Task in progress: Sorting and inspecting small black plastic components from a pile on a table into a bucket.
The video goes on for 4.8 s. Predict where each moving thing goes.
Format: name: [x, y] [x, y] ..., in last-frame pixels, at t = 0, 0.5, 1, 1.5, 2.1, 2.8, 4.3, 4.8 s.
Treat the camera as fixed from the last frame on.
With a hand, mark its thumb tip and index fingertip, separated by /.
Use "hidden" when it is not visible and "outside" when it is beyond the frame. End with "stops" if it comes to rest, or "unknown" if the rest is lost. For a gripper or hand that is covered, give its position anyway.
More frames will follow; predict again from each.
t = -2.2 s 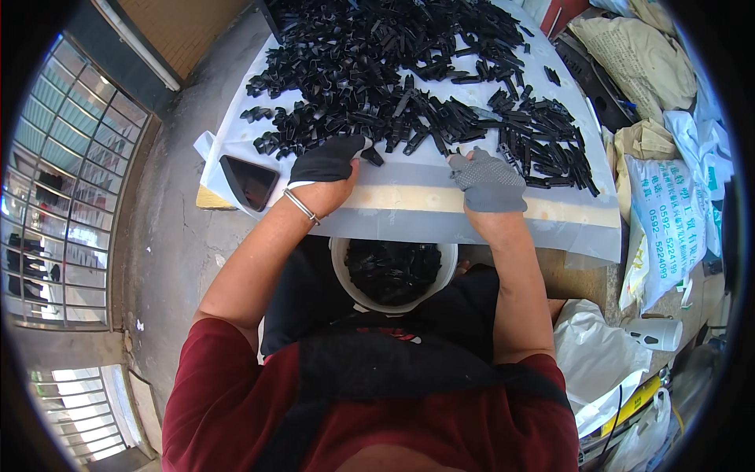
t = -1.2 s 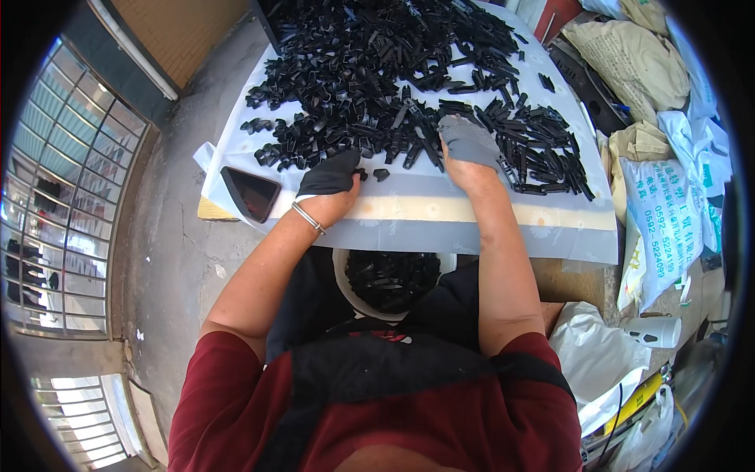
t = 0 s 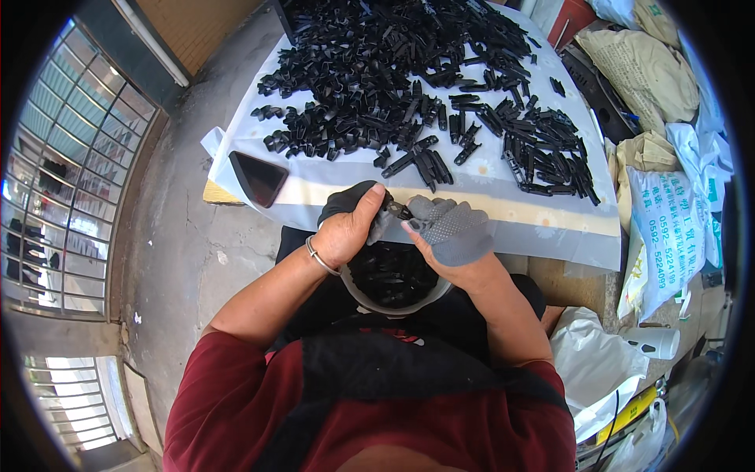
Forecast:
long black plastic lever: [402, 212] [395, 231] hidden hidden hidden hidden hidden hidden
long black plastic lever: [425, 172] [425, 172] [425, 172] [425, 172] [425, 172] [421, 195] [373, 245] hidden
left hand: [378, 185]/[387, 202] [381, 206]/[384, 218] [382, 211]/[378, 221] [354, 155]/[363, 140] [368, 174]/[371, 161] [379, 203]/[391, 187] [372, 208]/[358, 214] [373, 189]/[374, 182]
right hand: [413, 223]/[421, 210] [393, 237]/[397, 219] [385, 241]/[389, 223] [461, 180]/[443, 162] [457, 178]/[450, 161] [402, 213]/[407, 190] [420, 223]/[417, 200] [422, 187]/[421, 175]

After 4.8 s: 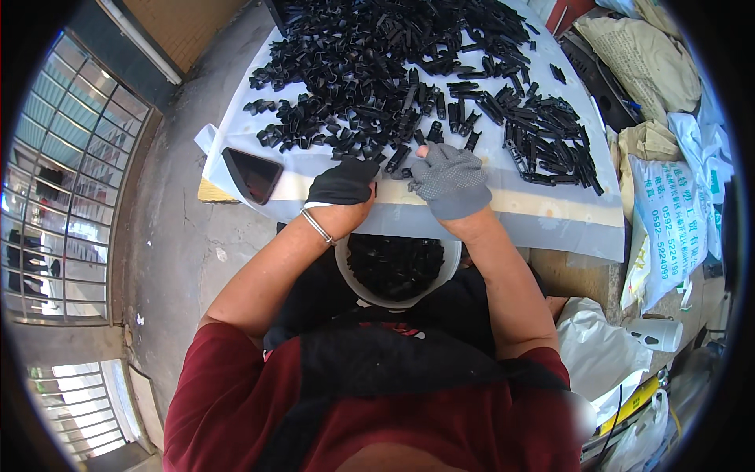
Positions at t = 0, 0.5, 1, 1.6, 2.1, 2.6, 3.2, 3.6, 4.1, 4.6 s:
long black plastic lever: [403, 173] [400, 193] [395, 202] [404, 204] [410, 204] [399, 217] hidden hidden hidden hidden
small curved black plastic clip: [376, 176] [385, 187] [386, 198] [388, 199] [390, 197] hidden hidden hidden hidden hidden
long black plastic lever: [398, 158] [398, 158] [398, 158] [398, 158] [398, 158] [398, 158] [398, 158] [398, 158] [414, 171] [427, 183]
left hand: [371, 182]/[372, 174] [373, 190]/[378, 179] [386, 188]/[398, 190] [380, 187]/[382, 205] [383, 181]/[382, 203] [392, 194]/[388, 210] [415, 241]/[408, 205] [408, 272]/[413, 259] [378, 162]/[378, 152] [376, 172]/[370, 166]
right hand: [421, 179]/[420, 167] [406, 213]/[406, 189] [397, 214]/[399, 192] [418, 219]/[420, 201] [421, 223]/[422, 203] [403, 226]/[412, 206] [394, 229]/[403, 164] [394, 237]/[391, 174] [411, 179]/[408, 153] [425, 192]/[433, 174]

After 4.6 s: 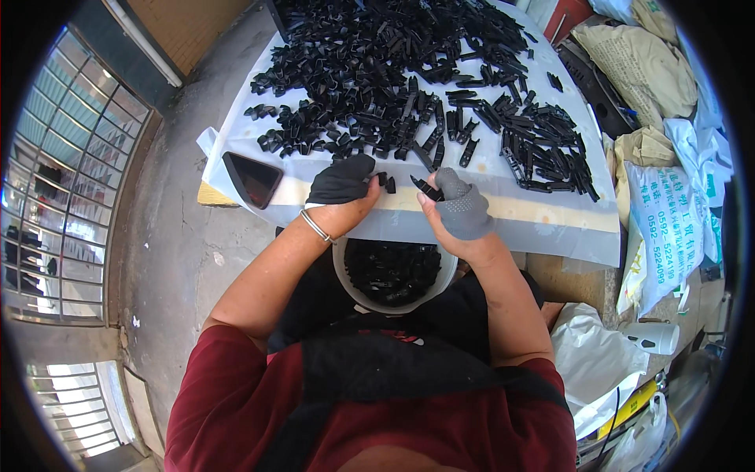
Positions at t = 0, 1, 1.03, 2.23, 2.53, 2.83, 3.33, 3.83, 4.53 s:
long black plastic lever: [426, 189] [400, 214] [401, 214] [390, 224] hidden hidden hidden hidden hidden
small curved black plastic clip: [381, 178] [384, 207] [385, 208] [382, 220] hidden hidden hidden hidden hidden
small curved black plastic clip: [390, 185] [390, 185] [390, 185] [390, 185] [385, 183] [382, 182] [363, 201] [365, 204] [380, 203]
long black plastic lever: [422, 157] [422, 157] [422, 157] [422, 157] [423, 155] [403, 178] [403, 181] [403, 183] [403, 206]
left hand: [375, 178]/[369, 172] [374, 190]/[383, 205] [375, 190]/[383, 206] [375, 204]/[381, 229] [384, 190]/[369, 186] [377, 186]/[377, 177] [360, 200]/[346, 187] [364, 201]/[359, 197] [373, 201]/[379, 208]
right hand: [423, 197]/[431, 180] [408, 228]/[413, 206] [408, 228]/[413, 208] [393, 235]/[404, 216] [426, 176]/[439, 171] [424, 192]/[429, 182] [411, 194]/[404, 175] [409, 178]/[416, 161] [404, 211]/[404, 188]

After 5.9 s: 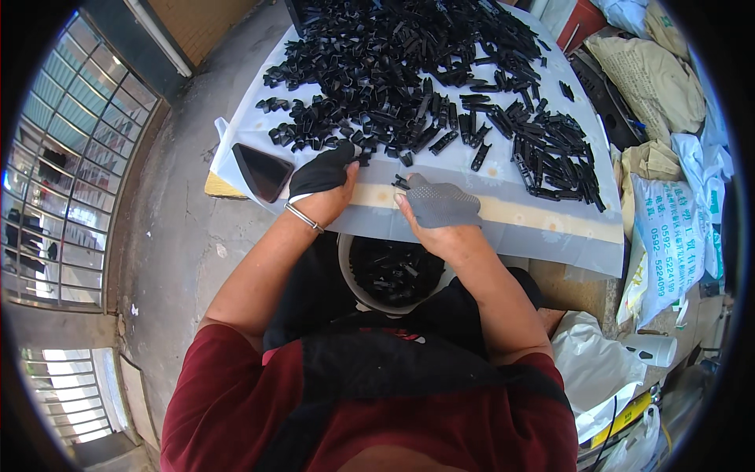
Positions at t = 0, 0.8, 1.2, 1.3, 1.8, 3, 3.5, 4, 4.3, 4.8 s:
long black plastic lever: [401, 183] [395, 220] [403, 215] [402, 218] [405, 220] hidden hidden hidden hidden hidden
long black plastic lever: [480, 157] [480, 157] [480, 157] [480, 157] [480, 157] [484, 147] [466, 174] [414, 217] [420, 202] [408, 217]
small curved black plastic clip: hidden [373, 158] [373, 158] [373, 158] [373, 158] [375, 156] [382, 166] [391, 185] [398, 199] hidden
left hand: [360, 167]/[352, 155] [387, 220]/[391, 227] [377, 192]/[386, 210] [378, 193]/[385, 214] [390, 195]/[387, 221] [371, 164]/[367, 148] [381, 167]/[373, 158] [408, 209]/[400, 215] [392, 186]/[394, 203] [400, 199]/[399, 212]
right hand: [398, 203]/[413, 193] [396, 233]/[399, 210] [408, 228]/[412, 210] [409, 231]/[411, 212] [415, 234]/[418, 216] [482, 165]/[476, 152] [478, 180]/[478, 163] [408, 227]/[408, 205] [418, 218]/[425, 201] [406, 224]/[415, 212]

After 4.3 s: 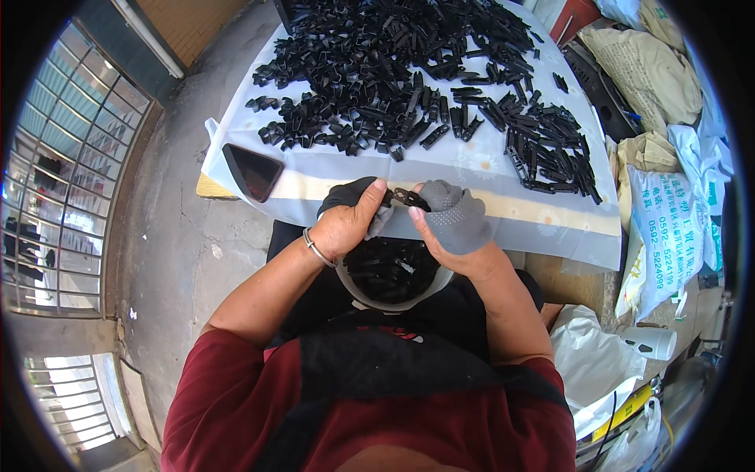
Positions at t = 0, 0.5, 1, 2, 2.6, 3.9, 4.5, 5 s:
long black plastic lever: [410, 198] [399, 214] hidden hidden hidden hidden hidden hidden
small curved black plastic clip: [398, 153] [398, 153] [397, 154] [396, 215] [388, 206] hidden hidden hidden
long black plastic lever: hidden hidden hidden hidden [442, 184] [434, 173] [427, 162] [398, 207]
small curved black plastic clip: hidden hidden hidden hidden hidden [388, 167] [390, 170] [390, 195]
left hand: [382, 182]/[386, 199] [392, 195]/[391, 208] [392, 159]/[387, 150] [390, 211]/[395, 176] [377, 191]/[389, 207] [367, 155]/[367, 144] [387, 168]/[387, 158] [385, 196]/[395, 199]
right hand: [410, 214]/[417, 197] [398, 221]/[407, 208] [431, 138]/[422, 121] [414, 211]/[414, 191] [412, 226]/[419, 203] [437, 191]/[442, 172] [429, 179]/[437, 169] [404, 218]/[409, 192]

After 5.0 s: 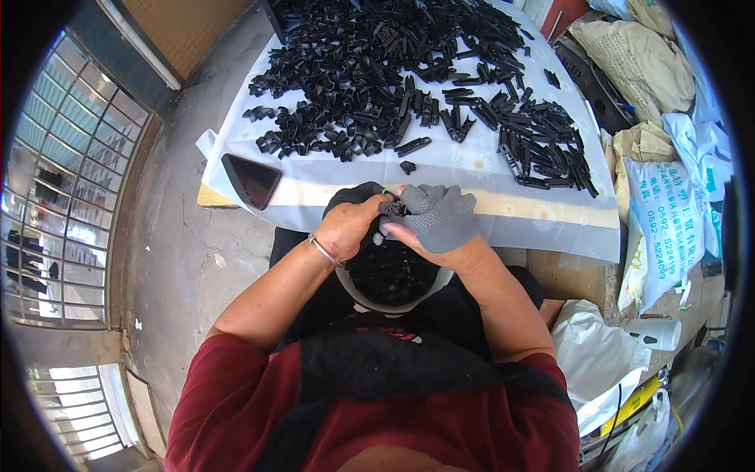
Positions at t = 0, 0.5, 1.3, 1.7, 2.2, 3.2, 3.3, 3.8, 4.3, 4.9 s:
long black plastic lever: [413, 146] [413, 146] [413, 146] [411, 159] [409, 174] [401, 200] [399, 200] [401, 204] [383, 234] hidden
small curved black plastic clip: [408, 166] [408, 166] [408, 166] [413, 166] [385, 188] [383, 193] [385, 193] [383, 195] hidden hidden
left hand: [383, 199]/[393, 202] [388, 193]/[394, 213] [384, 201]/[380, 211] [407, 168]/[404, 162] [383, 191]/[367, 185] [378, 180]/[381, 202] [380, 181]/[381, 201] [379, 179]/[378, 201] [363, 178]/[354, 178] [367, 169]/[368, 153]
right hand: [402, 220]/[405, 194] [400, 218]/[405, 201] [390, 225]/[403, 218] [421, 152]/[419, 144] [415, 185]/[414, 161] [406, 211]/[411, 193] [406, 213]/[412, 195] [408, 215]/[414, 198] [407, 202]/[408, 190] [432, 169]/[432, 158]

